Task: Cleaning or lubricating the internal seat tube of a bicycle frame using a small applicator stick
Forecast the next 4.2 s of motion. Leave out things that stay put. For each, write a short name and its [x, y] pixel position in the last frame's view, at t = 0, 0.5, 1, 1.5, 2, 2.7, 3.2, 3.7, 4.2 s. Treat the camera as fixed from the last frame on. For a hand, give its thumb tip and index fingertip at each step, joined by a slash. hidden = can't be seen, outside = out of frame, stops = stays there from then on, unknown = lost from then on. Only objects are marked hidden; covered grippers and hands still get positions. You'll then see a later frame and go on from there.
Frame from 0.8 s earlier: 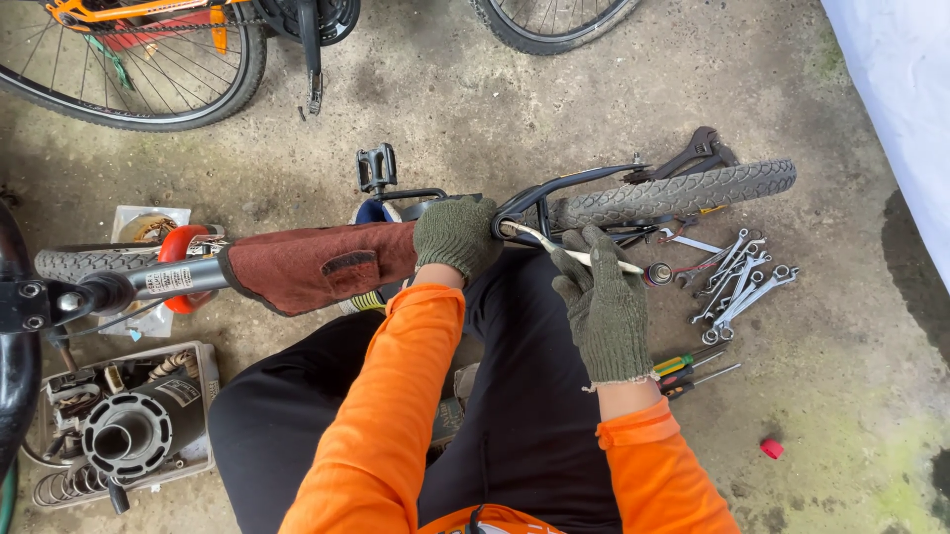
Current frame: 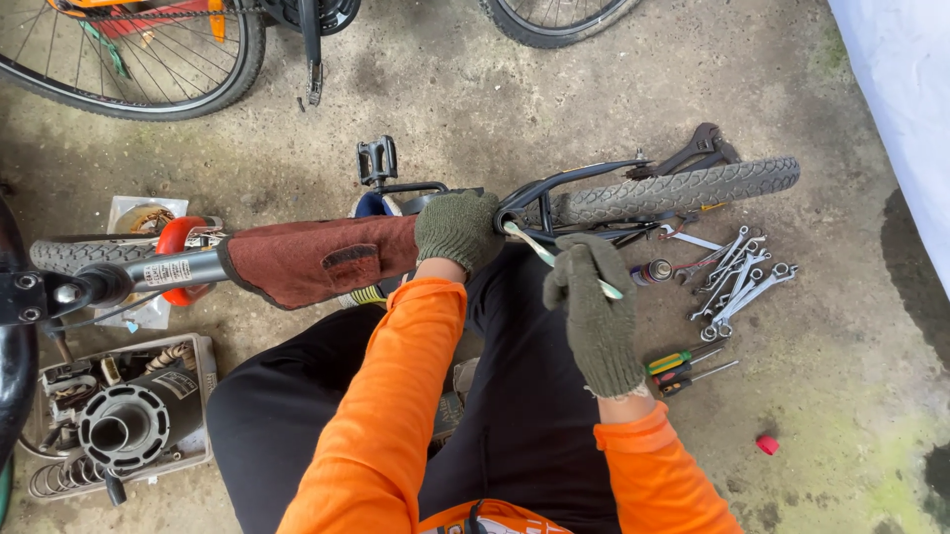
white and green toothbrush: [561, 261] [561, 262] [543, 292] [552, 288] [540, 276] [536, 274] [561, 245] [552, 237] [549, 230]
black bicycle with maroon frame cover: [404, 243] [404, 243] [404, 245] [396, 244] [413, 231] [412, 236] [409, 236] [413, 232] [419, 232]
left hand: [498, 226]/[484, 222] [499, 228]/[483, 224] [501, 226]/[485, 221] [482, 243]/[471, 216] [450, 243]/[422, 216] [417, 261]/[383, 223] [419, 249]/[381, 226] [425, 250]/[386, 216] [417, 259]/[385, 225]
right hand: [570, 252]/[559, 244] [569, 258]/[550, 278] [550, 297]/[533, 305] [545, 306]/[532, 305] [548, 300]/[531, 278] [532, 278]/[517, 265] [572, 224]/[548, 220] [549, 214]/[530, 207] [543, 218]/[519, 215]

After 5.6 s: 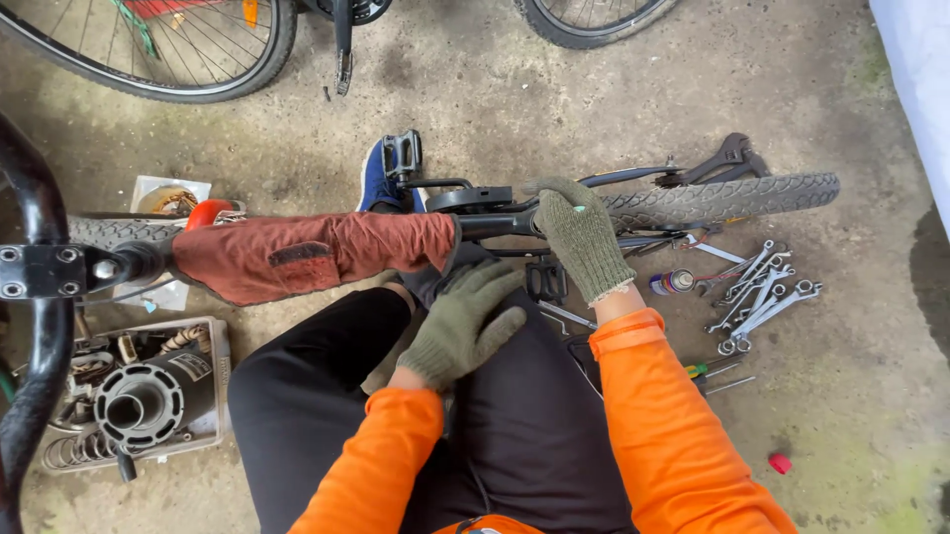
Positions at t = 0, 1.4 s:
white and green toothbrush: [561, 215] [585, 219]
right hand: [548, 200]/[526, 193] [582, 197]/[570, 174]

